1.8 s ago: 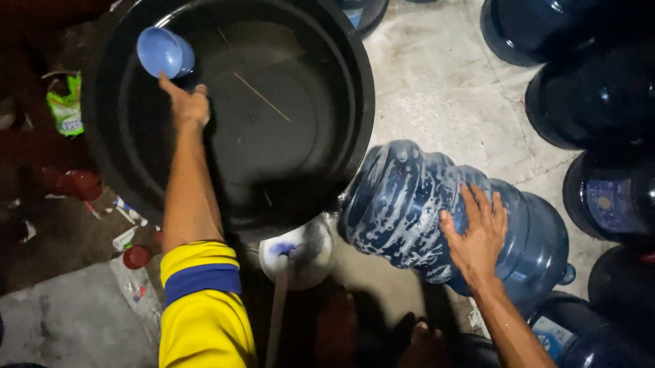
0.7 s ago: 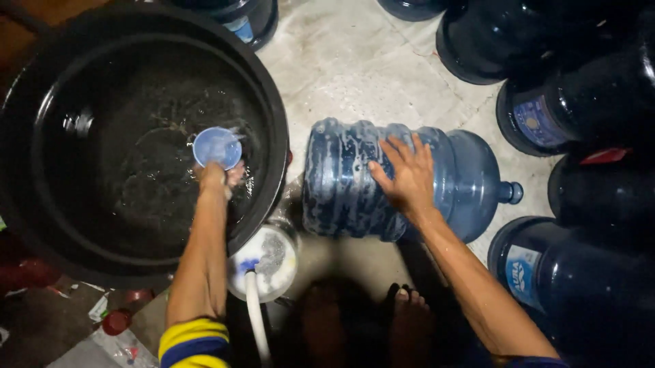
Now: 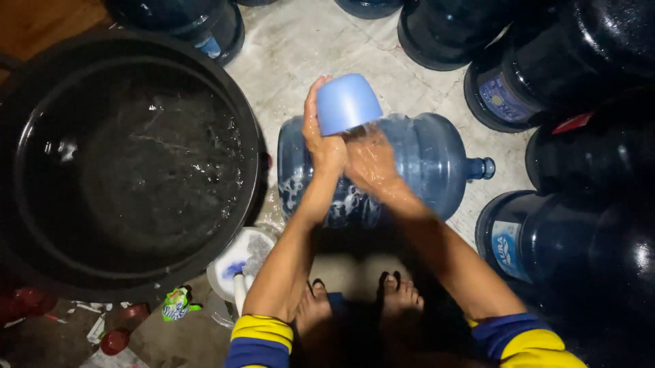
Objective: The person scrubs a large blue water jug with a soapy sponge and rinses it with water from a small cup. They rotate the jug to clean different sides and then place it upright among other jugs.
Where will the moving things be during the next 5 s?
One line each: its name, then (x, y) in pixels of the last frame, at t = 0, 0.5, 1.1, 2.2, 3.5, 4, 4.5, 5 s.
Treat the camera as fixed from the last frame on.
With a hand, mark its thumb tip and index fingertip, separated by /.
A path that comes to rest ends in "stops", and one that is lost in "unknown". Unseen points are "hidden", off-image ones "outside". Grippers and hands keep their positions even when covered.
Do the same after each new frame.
large blue water jug: (377, 171) (373, 172) (374, 175) (376, 189) (373, 138) (384, 119) (364, 128) (365, 137)
small blue plastic cup: (347, 103) (159, 190) (278, 110) (174, 187) hidden (164, 183) (221, 55) outside
left hand: (329, 112)/(313, 80) (181, 197)/(140, 207) (288, 127)/(284, 114) (179, 203)/(151, 197) unknown
right hand: (341, 147)/(342, 136) (390, 146)/(402, 128) (309, 185)/(311, 157) (477, 174)/(471, 184) (348, 58)/(364, 64) (366, 79)/(393, 21) (326, 97)/(339, 51) (329, 93)/(347, 87)

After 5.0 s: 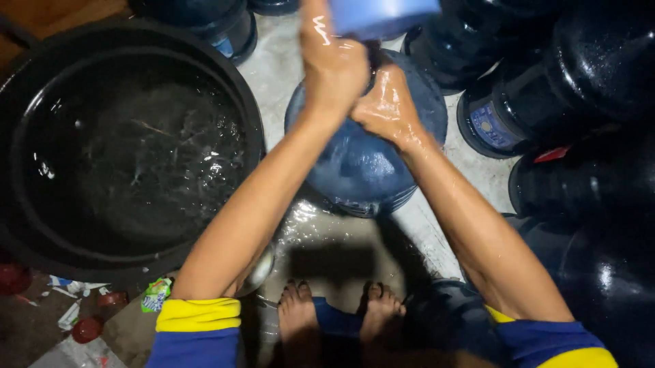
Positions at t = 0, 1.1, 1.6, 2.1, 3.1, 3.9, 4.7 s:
large blue water jug: (365, 138) (440, 131) (382, 137) (383, 134) (436, 153) (418, 165) (409, 151)
small blue plastic cup: (383, 15) (211, 153) (245, 124) (343, 44) (211, 129) stops
gray mesh scouring sponge: (251, 248) (251, 248) (251, 248) (251, 248) (251, 248) (255, 242) (355, 171)
left hand: (341, 44)/outside (210, 179)/(216, 172) unknown
right hand: (337, 95)/(353, 91) (518, 41)/(513, 36) (368, 65)/(389, 15) (361, 59)/(369, 34) (528, 109)/(537, 97) (519, 120)/(526, 111) (487, 103)/(495, 103)

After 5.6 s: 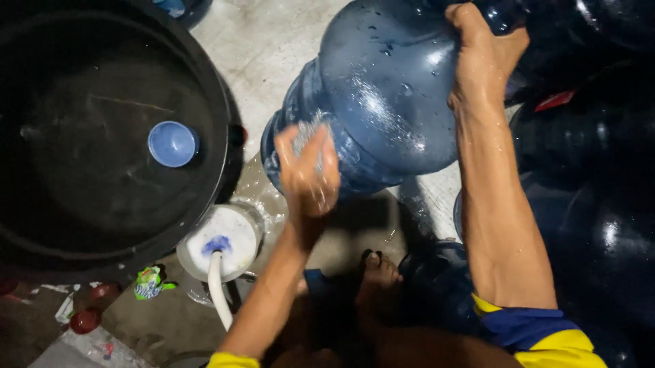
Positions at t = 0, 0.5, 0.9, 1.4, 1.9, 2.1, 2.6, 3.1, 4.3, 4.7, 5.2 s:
large blue water jug: (374, 102) (377, 109) (383, 112) (373, 115) (370, 116) (366, 122) (368, 125) (370, 122) (367, 122) (370, 122) (382, 133)
gray mesh scouring sponge: (312, 141) (310, 135) (321, 147) (325, 156) (317, 150) (317, 154) (308, 168) (310, 159) (306, 158) (304, 162) (368, 172)
left hand: (324, 151)/(322, 129) (323, 149)/(322, 129) (352, 155)/(336, 137) (342, 158)/(338, 154) (334, 151)/(325, 150) (330, 157)/(330, 151) (322, 169)/(307, 143) (326, 150)/(299, 121) (327, 152)/(300, 132) (308, 152)/(289, 130) (395, 191)/(362, 157)
right hand: (455, 9)/(473, 15) (463, 17)/(502, 11) (474, 24)/(497, 22) (467, 24)/(490, 30) (468, 26)/(490, 29) (458, 29)/(475, 35) (473, 42)/(492, 51) (468, 39)/(486, 54) (460, 36)/(482, 50) (462, 34)/(480, 41) (503, 56)/(526, 47)

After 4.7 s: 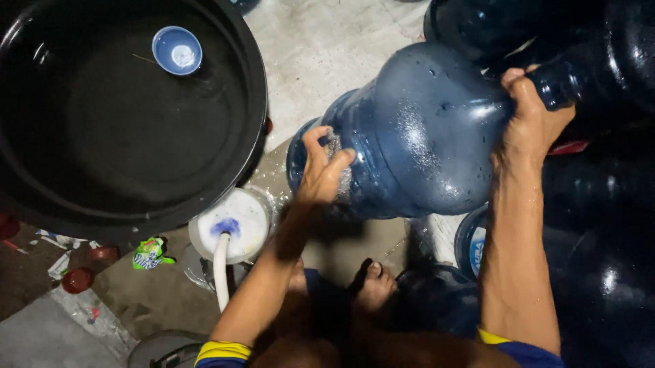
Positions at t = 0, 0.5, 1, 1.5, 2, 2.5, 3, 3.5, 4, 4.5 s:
large blue water jug: (407, 138) (413, 150) (409, 144) (409, 147) (410, 144) (418, 149) (418, 144) stops
gray mesh scouring sponge: (338, 164) (393, 184) (408, 162) (414, 92) (407, 163) (384, 129) (377, 160) (368, 139) (356, 138) (360, 175)
left hand: (346, 154)/(329, 131) (415, 207)/(393, 169) (419, 187)/(402, 148) (412, 123)/(412, 93) (408, 173)/(404, 143) (373, 126)/(385, 111) (384, 163)/(388, 160) (375, 135)/(377, 135) (370, 131)/(361, 128) (371, 149)/(365, 146)
right hand: (509, 74)/(526, 82) (542, 100)/(564, 96) (538, 102)/(551, 101) (547, 112)/(560, 110) (546, 110)/(562, 108) (559, 124)/(573, 126) (544, 110)/(560, 112) (542, 107)/(557, 113) (533, 103)/(554, 106) (531, 94)/(553, 98)

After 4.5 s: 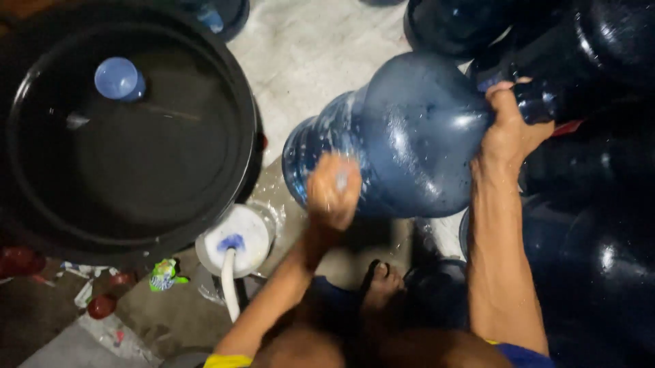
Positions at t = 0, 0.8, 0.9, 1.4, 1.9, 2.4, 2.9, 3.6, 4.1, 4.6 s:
gray mesh scouring sponge: (342, 181) (325, 139) (329, 159) (329, 170) (337, 195) (323, 153) (335, 190) (312, 160) (327, 154) (336, 159)
left hand: (349, 155)/(343, 153) (339, 145)/(342, 152) (344, 153)/(345, 157) (341, 178)/(337, 189) (346, 174)/(346, 183) (340, 158)/(337, 157) (347, 175)/(352, 182) (297, 141)/(298, 123) (329, 143)/(321, 160) (336, 144)/(327, 149)
right hand: (494, 87)/(513, 88) (488, 94)/(509, 91) (486, 91)/(506, 88) (486, 95)/(503, 94) (482, 93)/(501, 92) (483, 94)/(502, 95) (482, 92)/(502, 91) (490, 95)/(504, 99) (485, 96)/(497, 97) (481, 89)/(496, 88)

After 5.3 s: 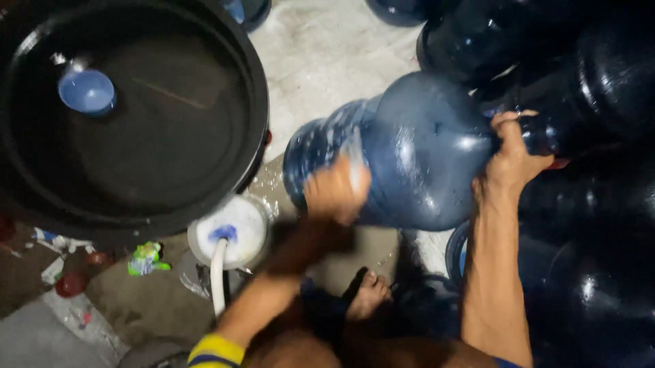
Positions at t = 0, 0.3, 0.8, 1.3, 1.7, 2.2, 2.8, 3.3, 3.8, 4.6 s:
gray mesh scouring sponge: (354, 166) (354, 173) (342, 124) (363, 170) (357, 130) (365, 168) (355, 106) (374, 197) (383, 210) (367, 235)
left hand: (350, 153)/(349, 173) (358, 162)/(337, 176) (344, 124)/(339, 140) (368, 160)/(351, 163) (358, 131)/(350, 143) (367, 149)/(357, 151) (357, 112)/(354, 132) (350, 174)/(355, 182) (380, 208)/(375, 218) (376, 232)/(389, 205)
right hand: (499, 118)/(514, 125) (499, 117)/(515, 116) (492, 121)/(508, 123) (499, 119)/(517, 118) (500, 123)/(518, 128) (503, 119)/(522, 119) (499, 126)/(515, 122) (500, 118)/(518, 116) (508, 117)/(522, 121) (511, 110)/(528, 118)

